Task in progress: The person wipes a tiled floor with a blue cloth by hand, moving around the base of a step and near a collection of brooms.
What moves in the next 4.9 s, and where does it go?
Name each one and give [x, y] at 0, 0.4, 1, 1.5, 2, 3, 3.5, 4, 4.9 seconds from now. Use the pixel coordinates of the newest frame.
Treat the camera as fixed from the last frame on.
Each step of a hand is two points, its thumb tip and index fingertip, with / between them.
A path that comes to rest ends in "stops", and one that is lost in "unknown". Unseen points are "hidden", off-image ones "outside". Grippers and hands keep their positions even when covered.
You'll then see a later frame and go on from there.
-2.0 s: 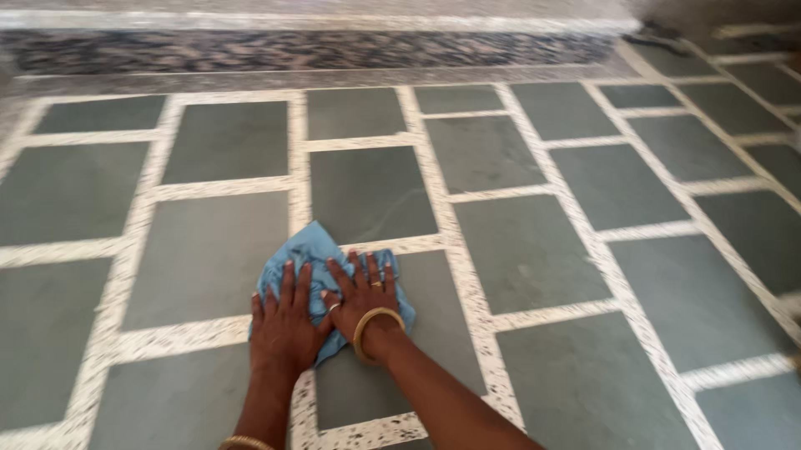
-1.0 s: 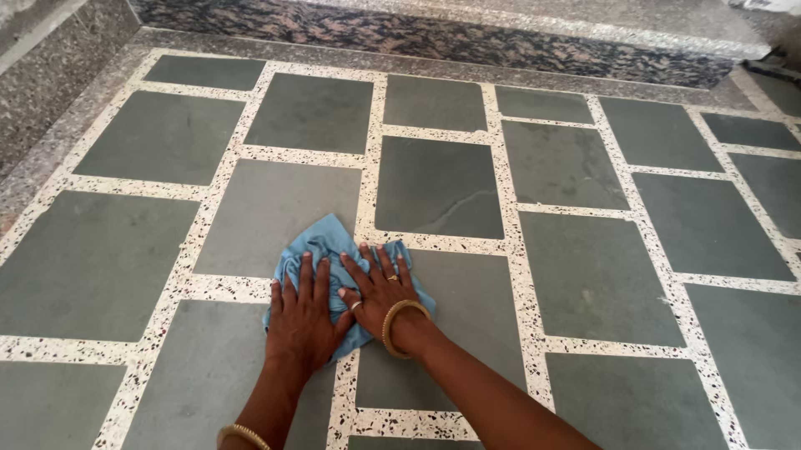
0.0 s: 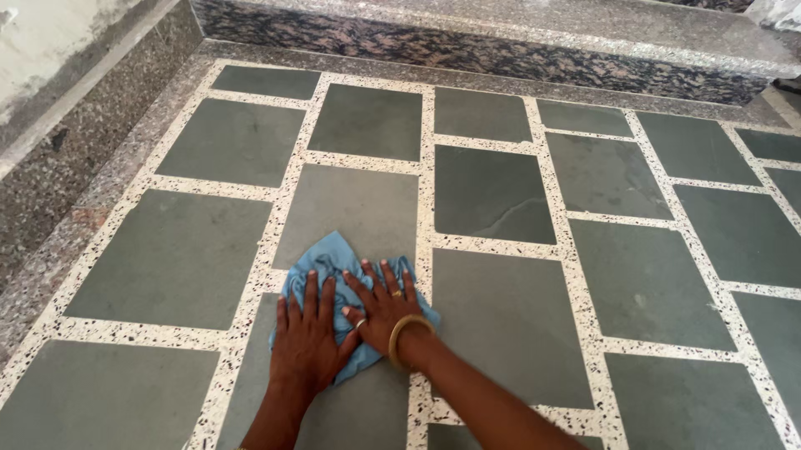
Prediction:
blue cloth: [345, 302] [319, 284] [280, 337] [249, 262] [220, 293] [171, 326] [153, 353] [96, 379] outside
left hand: [357, 328]/[327, 278] [332, 304]/[300, 258] [303, 361]/[257, 312] [265, 280]/[229, 236] [235, 319]/[193, 273] [186, 346]/[140, 305] [172, 371]/[120, 333] [115, 403]/[57, 365] outside
right hand: [347, 312]/[348, 272] [322, 286]/[327, 251] [285, 345]/[283, 301] [250, 264]/[253, 228] [223, 301]/[225, 261] [175, 338]/[184, 292] [158, 363]/[161, 316] [98, 392]/[100, 340] outside/[5, 410]

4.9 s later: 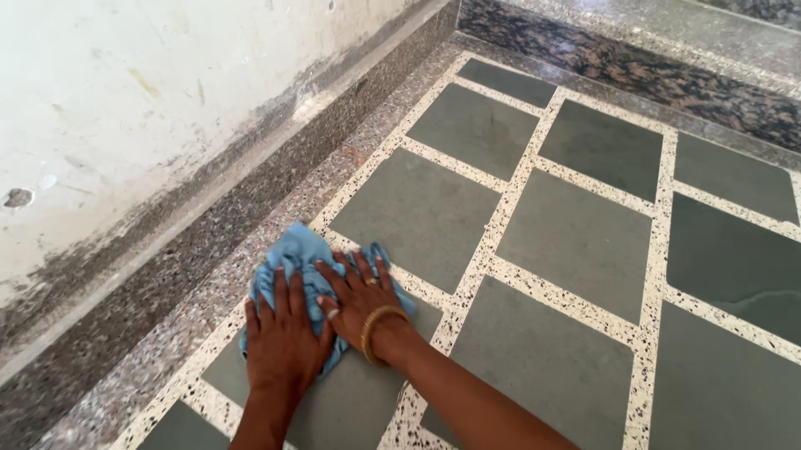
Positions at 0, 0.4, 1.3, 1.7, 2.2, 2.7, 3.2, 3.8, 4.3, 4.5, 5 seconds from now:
blue cloth: [315, 295] [321, 269] [323, 283] [265, 305] [387, 305] [469, 306] [494, 277] [576, 285] [559, 306] [584, 315] [655, 349]
left hand: [328, 314]/[292, 274] [332, 285]/[297, 247] [331, 299]/[301, 257] [278, 309]/[227, 278] [396, 317]/[359, 283] [484, 322]/[469, 275] [502, 295]/[488, 249] [588, 295]/[578, 256] [570, 319]/[556, 275] [598, 326]/[579, 283] [670, 363]/[658, 315]
right hand: [321, 297]/[320, 258] [326, 267]/[340, 230] [325, 289]/[329, 250] [272, 304]/[266, 265] [394, 293]/[395, 259] [483, 304]/[481, 268] [500, 280]/[503, 247] [583, 289]/[594, 260] [570, 311]/[576, 279] [594, 317]/[598, 285] [670, 360]/[681, 328]

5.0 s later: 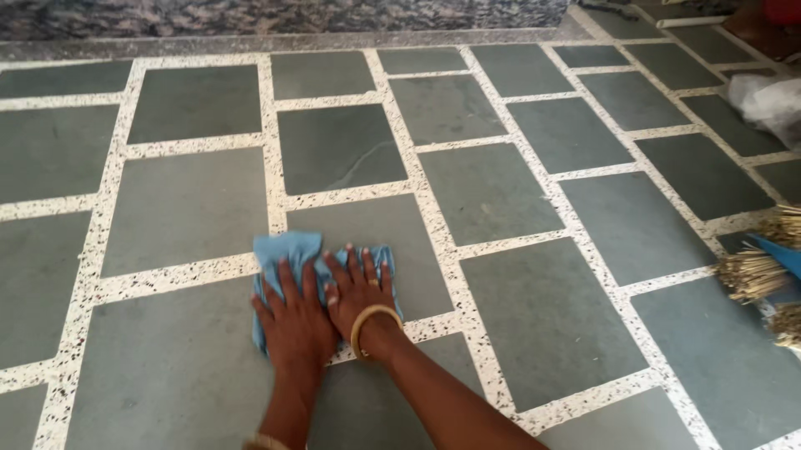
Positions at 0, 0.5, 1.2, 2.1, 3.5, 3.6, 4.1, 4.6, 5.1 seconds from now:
blue cloth: [318, 288] [357, 287] [431, 267] [428, 233] [487, 253] [498, 267] [585, 278] [541, 266] [571, 277]
left hand: [331, 292]/[304, 258] [372, 302]/[349, 265] [448, 284]/[430, 242] [441, 242]/[424, 206] [505, 266]/[483, 231] [518, 275]/[497, 240] [599, 295]/[589, 254] [564, 272]/[537, 236] [594, 284]/[572, 245]
right hand: [331, 289]/[332, 255] [371, 289]/[370, 254] [444, 275]/[443, 241] [443, 233]/[441, 206] [504, 255]/[500, 223] [514, 271]/[509, 239] [597, 285]/[604, 254] [554, 268]/[552, 235] [580, 279]/[584, 248]

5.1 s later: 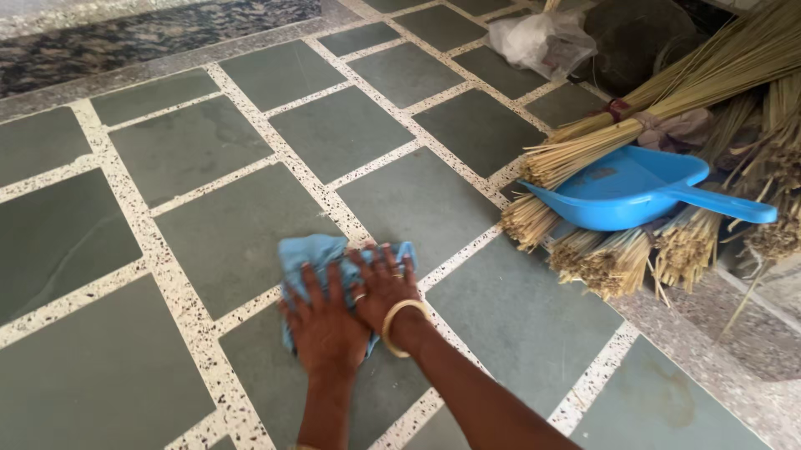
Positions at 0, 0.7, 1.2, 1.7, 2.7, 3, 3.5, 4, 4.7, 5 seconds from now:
blue cloth: [340, 290] [395, 313] [401, 278] [439, 281] [398, 276] [363, 265] [341, 278] [296, 299] [294, 328] [286, 321]
left hand: [359, 292]/[329, 259] [413, 318]/[389, 284] [418, 284]/[396, 253] [454, 301]/[432, 260] [426, 298]/[396, 252] [381, 269]/[354, 234] [371, 285]/[333, 250] [324, 303]/[285, 267] [331, 338]/[285, 308] [307, 323]/[269, 283]
right hand: [353, 287]/[354, 251] [410, 312]/[406, 275] [417, 283]/[415, 248] [453, 287]/[449, 250] [418, 280]/[409, 243] [374, 266]/[376, 230] [356, 268]/[344, 234] [314, 290]/[303, 254] [320, 322]/[300, 282] [297, 315]/[294, 274]

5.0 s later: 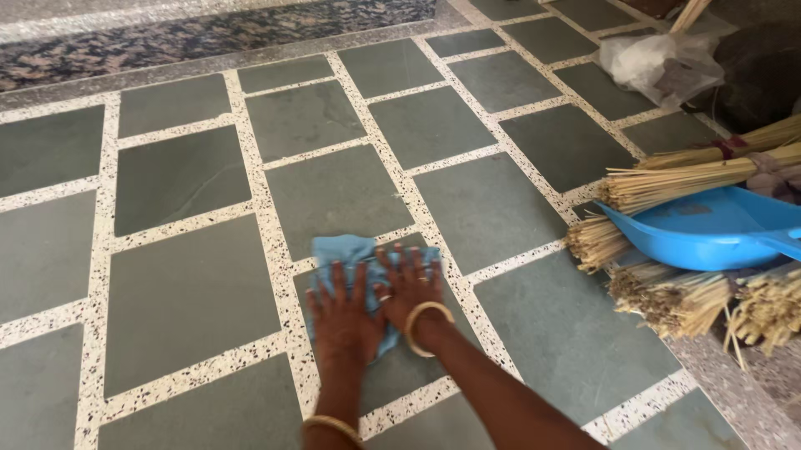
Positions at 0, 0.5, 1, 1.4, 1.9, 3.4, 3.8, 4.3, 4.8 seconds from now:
blue cloth: [368, 291] [325, 310] [242, 341] [244, 358] [148, 400] [64, 436] outside outside outside
left hand: [386, 297]/[360, 254] [342, 321]/[315, 281] [263, 352]/[223, 314] [271, 376]/[233, 334] [181, 404]/[135, 361] [94, 439]/[29, 405] outside [31, 446]/outside [7, 425]/outside
right hand: [378, 289]/[380, 252] [338, 303]/[340, 266] [253, 339]/[258, 295] [261, 352]/[254, 308] [172, 388]/[164, 337] [70, 428]/[74, 371] outside/[7, 436] [1, 442]/outside outside

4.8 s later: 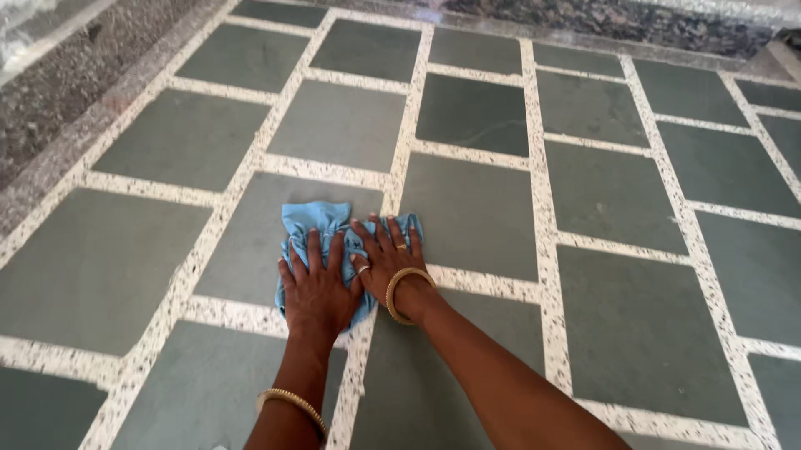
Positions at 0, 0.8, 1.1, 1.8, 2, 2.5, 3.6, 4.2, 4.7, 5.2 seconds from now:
blue cloth: [343, 260] [294, 301] [298, 340] [278, 364] [254, 343] [212, 411] [191, 374] [199, 382] [165, 431] [157, 430]
left hand: [359, 274]/[337, 231] [318, 306]/[276, 267] [333, 350]/[292, 311] [302, 371]/[258, 321] [270, 352]/[234, 306] [236, 409]/[187, 363] [221, 374]/[188, 328] [227, 387]/[195, 336] [197, 436]/[157, 377] [191, 440]/[152, 383]
right hand: [356, 258]/[357, 222] [308, 290]/[309, 247] [322, 336]/[318, 282] [294, 355]/[297, 302] [263, 338]/[264, 286] [225, 398]/[214, 344] [214, 369]/[213, 315] [218, 383]/[216, 328] [189, 430]/[183, 368] [182, 431]/[178, 372]

